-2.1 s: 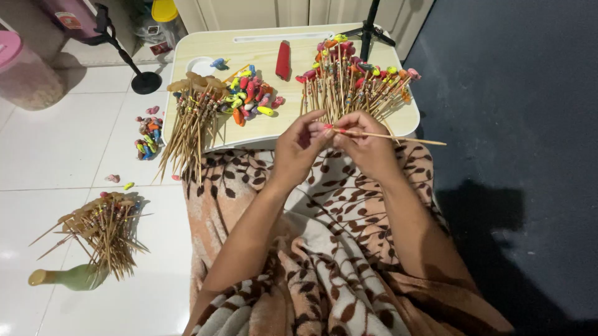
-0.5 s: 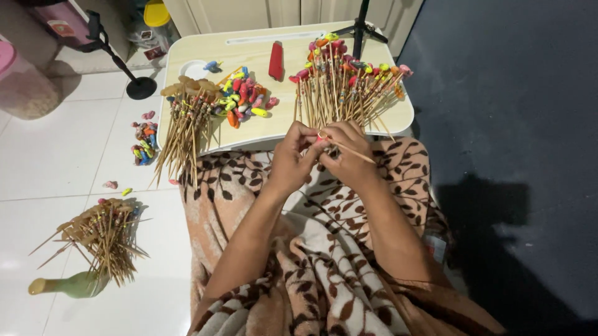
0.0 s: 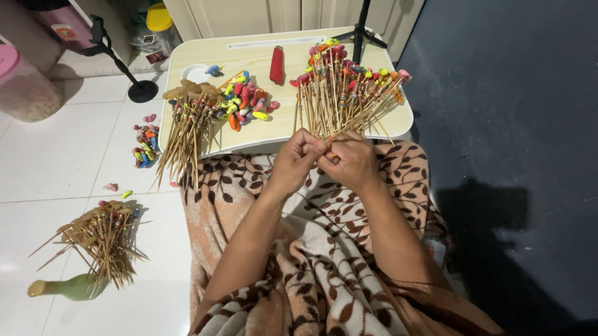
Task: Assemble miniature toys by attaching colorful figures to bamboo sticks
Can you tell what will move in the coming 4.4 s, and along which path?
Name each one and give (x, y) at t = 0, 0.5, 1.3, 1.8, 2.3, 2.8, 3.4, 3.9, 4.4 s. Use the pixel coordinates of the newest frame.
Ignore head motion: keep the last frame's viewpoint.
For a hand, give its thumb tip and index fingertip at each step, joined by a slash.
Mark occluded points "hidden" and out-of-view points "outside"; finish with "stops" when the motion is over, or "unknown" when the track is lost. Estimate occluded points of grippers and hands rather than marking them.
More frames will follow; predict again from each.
bamboo stick with tan mold tip: hidden hidden (301, 136) (300, 133) (285, 124) (245, 104) hidden hidden hidden
small red figure: (330, 152) (326, 145) (333, 151) (333, 150) (343, 127) (340, 126) (338, 127) (333, 127) (322, 141)
left hand: (323, 144)/(321, 143) (307, 135)/(301, 126) (332, 162)/(334, 145) (335, 161)/(335, 144) (310, 133)/(313, 121) (273, 114)/(276, 94) (197, 94)/(186, 84) (215, 89)/(208, 82) (327, 152)/(318, 139)
right hand: (318, 148)/(334, 159) (319, 150)/(316, 126) (333, 151)/(335, 150) (333, 152)/(339, 147) (349, 126)/(347, 124) (343, 126)/(343, 124) (342, 126)/(341, 123) (338, 129)/(337, 125) (321, 144)/(324, 138)

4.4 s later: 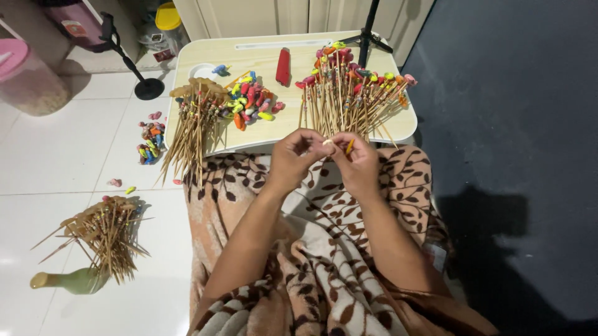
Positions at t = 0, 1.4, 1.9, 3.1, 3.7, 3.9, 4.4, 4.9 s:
small red figure: (327, 143) (331, 136) (338, 144) (334, 136) (332, 130) (336, 131) stops
thin orange pick tool: (349, 147) (355, 146) (348, 144) (357, 140) (361, 134) (362, 135) (358, 138) (355, 144)
left hand: (332, 153)/(323, 141) (333, 142)/(330, 134) (327, 148)/(329, 142) (332, 143)/(326, 134) (335, 136)/(332, 126) (336, 140)/(334, 128) (334, 141)/(331, 132) (334, 141)/(334, 134)
right hand: (326, 146)/(329, 139) (333, 146)/(334, 140) (324, 155)/(327, 130) (333, 140)/(333, 124) (342, 132)/(339, 129) (342, 133)/(341, 131) (341, 134)/(339, 136) (338, 136)/(337, 134)

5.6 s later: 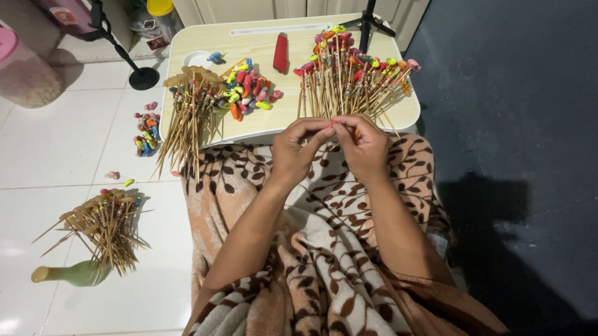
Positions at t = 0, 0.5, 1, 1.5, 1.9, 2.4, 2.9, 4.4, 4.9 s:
small red figure: (333, 123) (330, 124) (337, 80) (340, 102) (329, 114) (333, 118) (326, 122) (319, 124) (297, 110)
thin orange pick tool: (355, 133) (358, 127) (367, 91) (379, 112) (365, 132) (363, 136) hidden (344, 134) (368, 125)
left hand: (334, 131)/(331, 124) (333, 137)/(322, 119) (328, 93)/(331, 76) (336, 114)/(337, 97) (328, 123)/(327, 107) (329, 122)/(329, 115) (321, 117)/(322, 115) (315, 126)/(314, 121) (295, 112)/(294, 103)
right hand: (334, 125)/(333, 122) (336, 120)/(332, 116) (341, 89)/(340, 73) (347, 104)/(349, 88) (336, 124)/(332, 110) (338, 126)/(334, 114) (334, 121)/(330, 113) (320, 125)/(322, 122) (355, 110)/(360, 97)

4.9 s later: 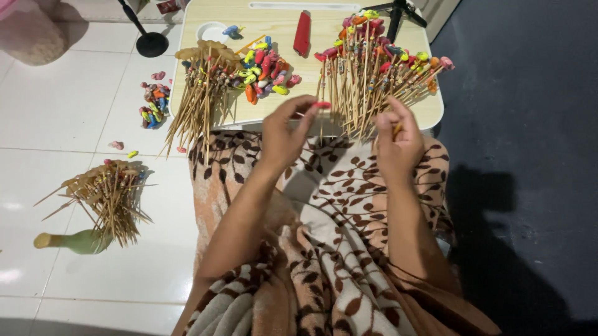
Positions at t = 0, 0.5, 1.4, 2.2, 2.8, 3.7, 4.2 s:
thin orange pick tool: (397, 130) (400, 135) (380, 89) (387, 82) (405, 85) (410, 101) (406, 107)
left hand: (320, 108)/(319, 98) (256, 59)/(253, 57) (313, 96)/(307, 94) (308, 99)/(306, 95) stops
right hand: (385, 112)/(392, 97) (385, 124)/(393, 108) (375, 94)/(377, 90) (378, 94)/(380, 91) (396, 88)/(395, 83) (401, 97)/(403, 77) (391, 101)/(392, 86)

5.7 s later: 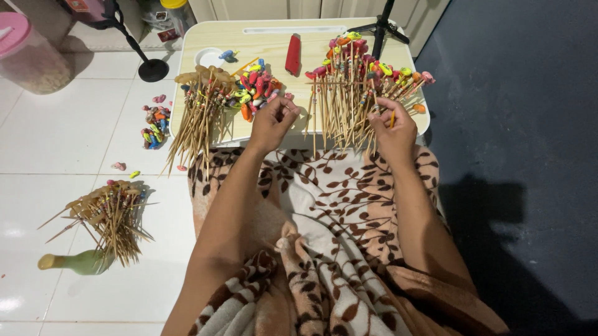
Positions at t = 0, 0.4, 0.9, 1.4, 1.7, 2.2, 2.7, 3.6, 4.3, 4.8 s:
thin orange pick tool: (392, 119) (393, 116) (392, 116) (378, 127) (376, 148) (377, 162) (371, 160) (359, 156) (359, 157) (365, 156)
bamboo stick with gray-blue figure: (379, 112) (384, 112) (382, 111) (366, 124) (358, 152) (359, 167) (377, 103) (393, 114) (398, 136) (394, 146)
left hand: (297, 113)/(295, 110) (297, 113)/(295, 109) (297, 112)/(295, 110) (298, 112)/(295, 109) (299, 109)/(298, 106) (326, 133)/(331, 119) (335, 147)/(333, 132) (342, 155)/(338, 138) (340, 153)/(339, 134) (338, 146)/(340, 129)
right hand: (371, 117)/(378, 101) (382, 104)/(386, 93) (376, 110)/(381, 100) (361, 120)/(359, 106) (355, 146)/(354, 136) (353, 163)/(347, 150) (351, 150)/(352, 135) (351, 150)/(349, 148) (347, 154)/(346, 149) (346, 153)/(348, 152)

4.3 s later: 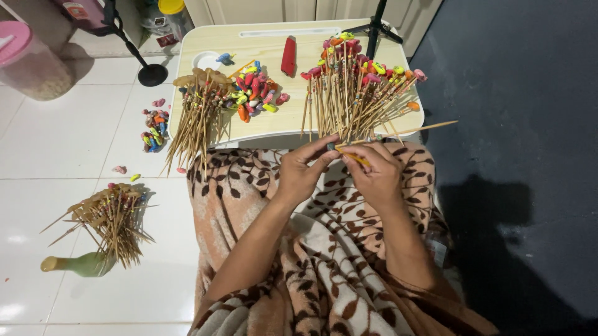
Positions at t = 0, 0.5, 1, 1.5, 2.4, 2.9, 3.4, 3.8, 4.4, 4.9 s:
bamboo stick with gray-blue figure: (392, 135) (390, 145) (384, 171) (388, 137) (363, 193) (383, 188) (384, 190) (387, 189) (386, 192) (340, 206)
left hand: (336, 154)/(335, 136) (334, 148)/(335, 131) (333, 153)/(340, 140) (326, 149)/(329, 137) (333, 155)/(341, 138) (339, 160)/(341, 148) (343, 159)/(344, 145) (341, 160)/(346, 149) (349, 158)/(352, 142) (345, 169)/(356, 153)
right hand: (343, 155)/(342, 150) (343, 154)/(344, 153) (347, 154)/(344, 157) (342, 152)/(339, 151) (342, 160)/(344, 150) (346, 166)/(352, 157) (348, 163)/(354, 154) (346, 166)/(351, 151) (348, 156)/(352, 145) (351, 153)/(352, 153)

